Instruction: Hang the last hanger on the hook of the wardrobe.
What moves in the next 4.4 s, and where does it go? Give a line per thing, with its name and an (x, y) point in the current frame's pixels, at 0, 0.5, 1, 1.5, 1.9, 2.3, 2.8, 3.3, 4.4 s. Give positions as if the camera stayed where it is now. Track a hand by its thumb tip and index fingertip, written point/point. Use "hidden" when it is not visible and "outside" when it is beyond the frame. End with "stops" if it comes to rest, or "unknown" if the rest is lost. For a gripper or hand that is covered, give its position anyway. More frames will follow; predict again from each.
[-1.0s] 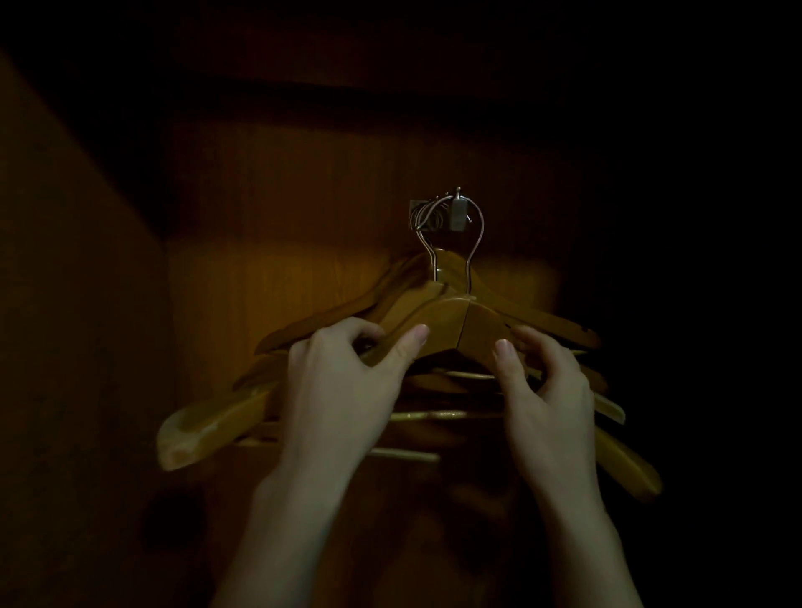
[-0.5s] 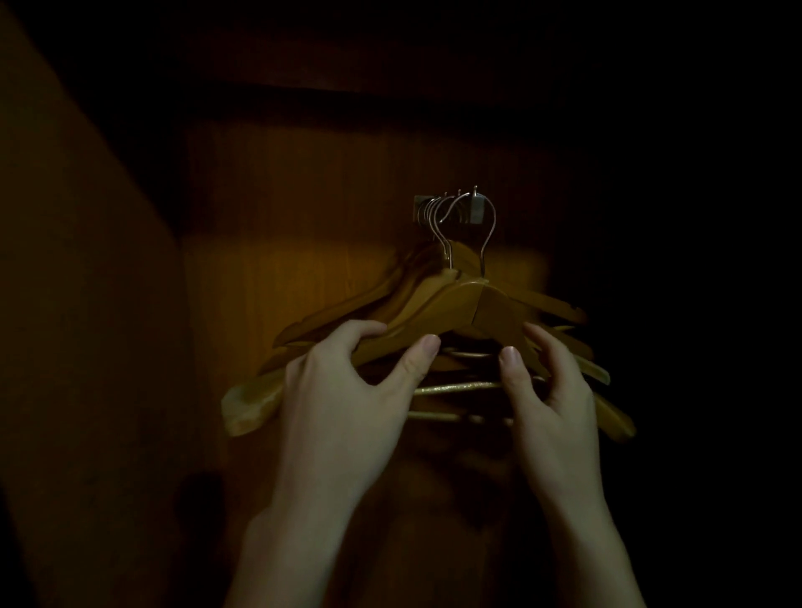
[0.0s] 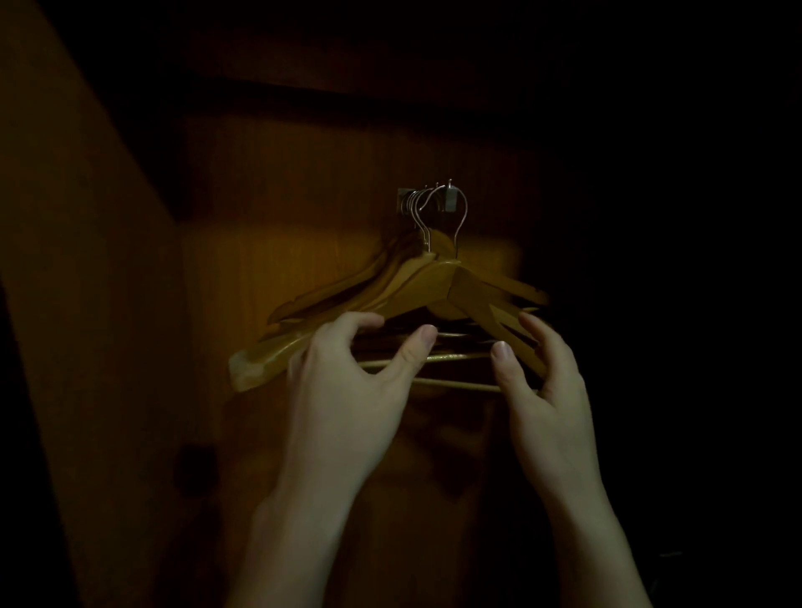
wide-shouldered wooden hanger: (450, 288) (450, 288) (450, 288) (450, 287) (455, 285) (451, 283) (474, 274) (463, 329) (490, 435)
left hand: (435, 329)/(395, 308) (513, 386)/(448, 359) (440, 308)/(406, 314) (428, 280)/(399, 275) (447, 271)/(415, 272) (442, 266)/(412, 273) (462, 257)/(436, 279) (447, 312)/(408, 303) (545, 370)/(440, 309)
right hand: (500, 344)/(521, 305) (560, 394)/(569, 345) (537, 370)/(546, 333) (487, 324)/(505, 304) (480, 309)/(497, 289) (472, 302)/(488, 280) (495, 298)/(507, 271) (476, 343)/(472, 328) (605, 399)/(582, 383)

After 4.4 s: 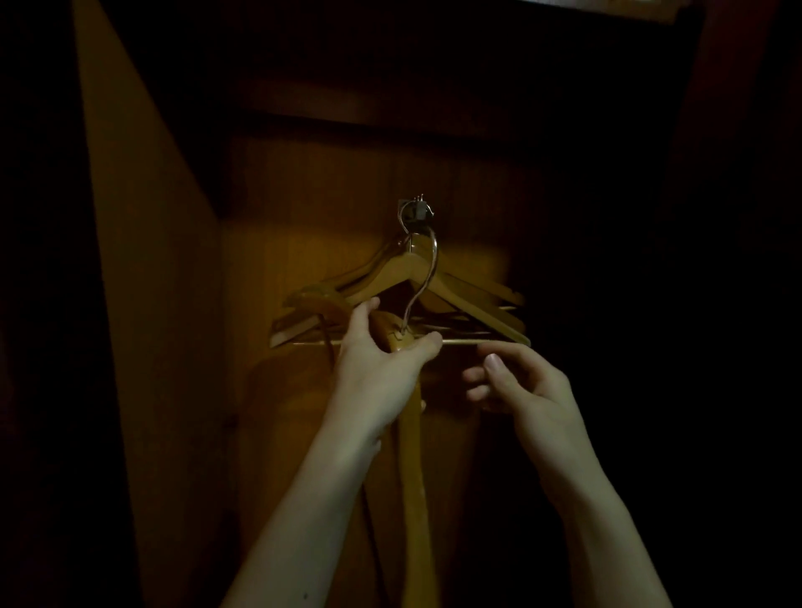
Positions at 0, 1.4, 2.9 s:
wide-shouldered wooden hanger: (399, 370) (312, 330) (388, 261)
left hand: (440, 329)/(383, 288) (374, 315)/(332, 320) (378, 253)/(359, 279)
right hand: (487, 355)/(474, 344) (403, 325)/(393, 307) (411, 268)/(416, 259)

